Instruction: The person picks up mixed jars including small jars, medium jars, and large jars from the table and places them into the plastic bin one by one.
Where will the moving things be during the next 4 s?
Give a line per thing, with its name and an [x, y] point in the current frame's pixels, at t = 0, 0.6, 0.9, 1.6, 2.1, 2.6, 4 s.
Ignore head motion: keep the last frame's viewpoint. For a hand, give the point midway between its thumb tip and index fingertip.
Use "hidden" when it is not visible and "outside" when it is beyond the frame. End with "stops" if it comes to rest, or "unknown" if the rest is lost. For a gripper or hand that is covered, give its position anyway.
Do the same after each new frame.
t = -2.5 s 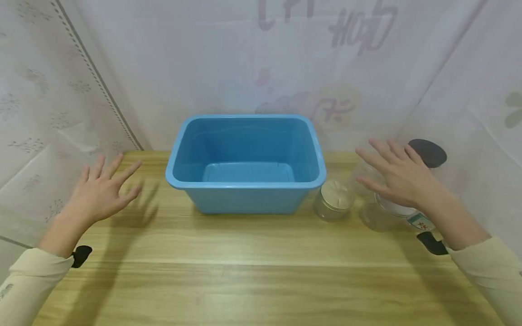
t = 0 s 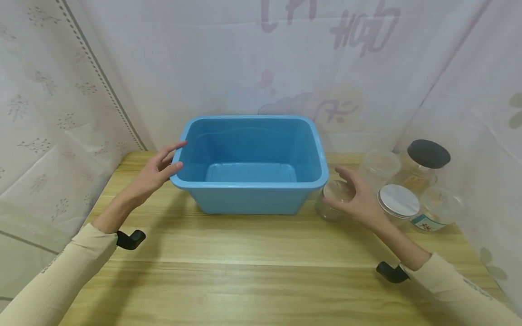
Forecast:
small clear jar with gold lid: [334, 200] [334, 200] [335, 200] [336, 199] [336, 199] [340, 195] [351, 173]
right hand: [341, 185] [342, 190] [341, 191] [342, 192] [342, 192] [345, 187] [357, 166]

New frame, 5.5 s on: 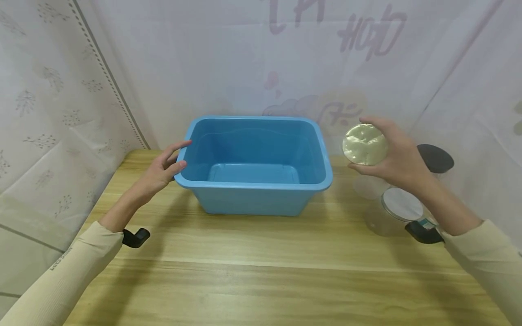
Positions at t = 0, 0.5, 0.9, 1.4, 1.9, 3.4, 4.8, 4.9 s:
small clear jar with gold lid: [363, 147] [351, 141] [337, 138] [320, 142] [304, 146] [259, 154] [234, 155] [232, 153]
right hand: [367, 145] [355, 142] [342, 141] [322, 149] [309, 155] [266, 170] [236, 172] [234, 171]

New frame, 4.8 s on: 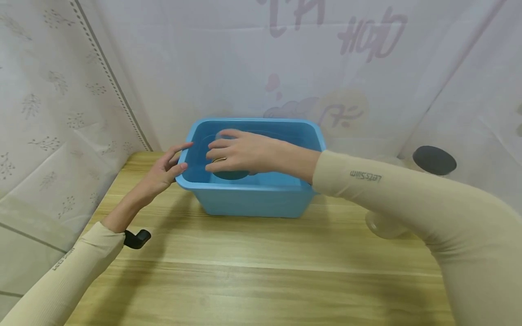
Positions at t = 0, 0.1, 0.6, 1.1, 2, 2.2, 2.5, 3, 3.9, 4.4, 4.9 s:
small clear jar with gold lid: [231, 158] [230, 157] [221, 157] [244, 179] stops
right hand: [237, 174] [235, 173] [222, 171] [232, 182] [261, 170] [268, 168] [277, 161] [298, 148] [333, 142] [350, 144] [362, 145]

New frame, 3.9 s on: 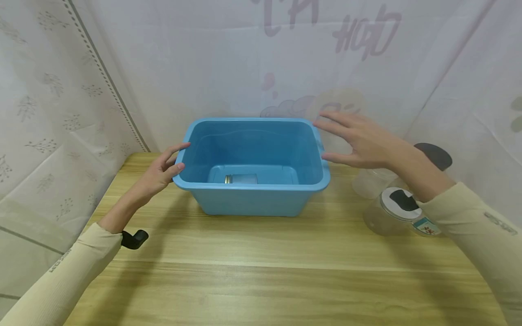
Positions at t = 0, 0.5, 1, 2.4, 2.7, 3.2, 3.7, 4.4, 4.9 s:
right hand: [329, 142] [346, 143] [358, 144] [386, 160] [389, 164] [396, 170] [404, 178] [404, 190] [400, 195]

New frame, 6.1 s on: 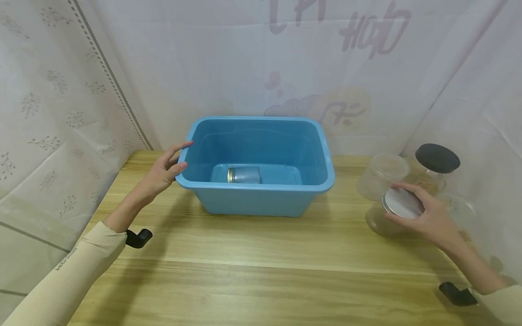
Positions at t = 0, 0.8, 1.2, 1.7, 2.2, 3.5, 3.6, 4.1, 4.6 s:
medium clear jar with silver lid: [395, 212] [393, 210] [391, 206] [389, 202] [388, 197] [378, 176] [377, 174] [371, 165] [369, 146]
right hand: [402, 202] [402, 201] [400, 196] [397, 193] [396, 187] [382, 168] [381, 166] [375, 159] [372, 145]

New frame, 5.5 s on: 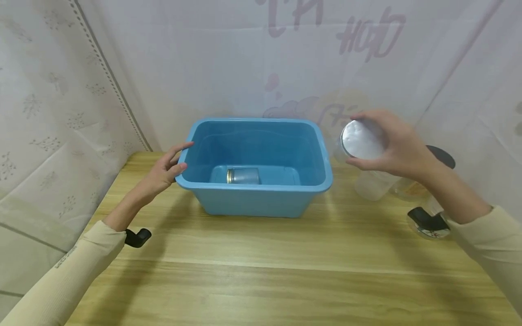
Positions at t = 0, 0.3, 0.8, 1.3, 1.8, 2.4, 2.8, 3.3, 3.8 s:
medium clear jar with silver lid: [359, 142] [354, 139] [340, 135] [320, 137] [306, 141] [296, 142] [291, 145] [290, 148] [288, 154]
right hand: [363, 142] [355, 141] [336, 137] [319, 141] [305, 148] [294, 159] [286, 153] [287, 161] [285, 170]

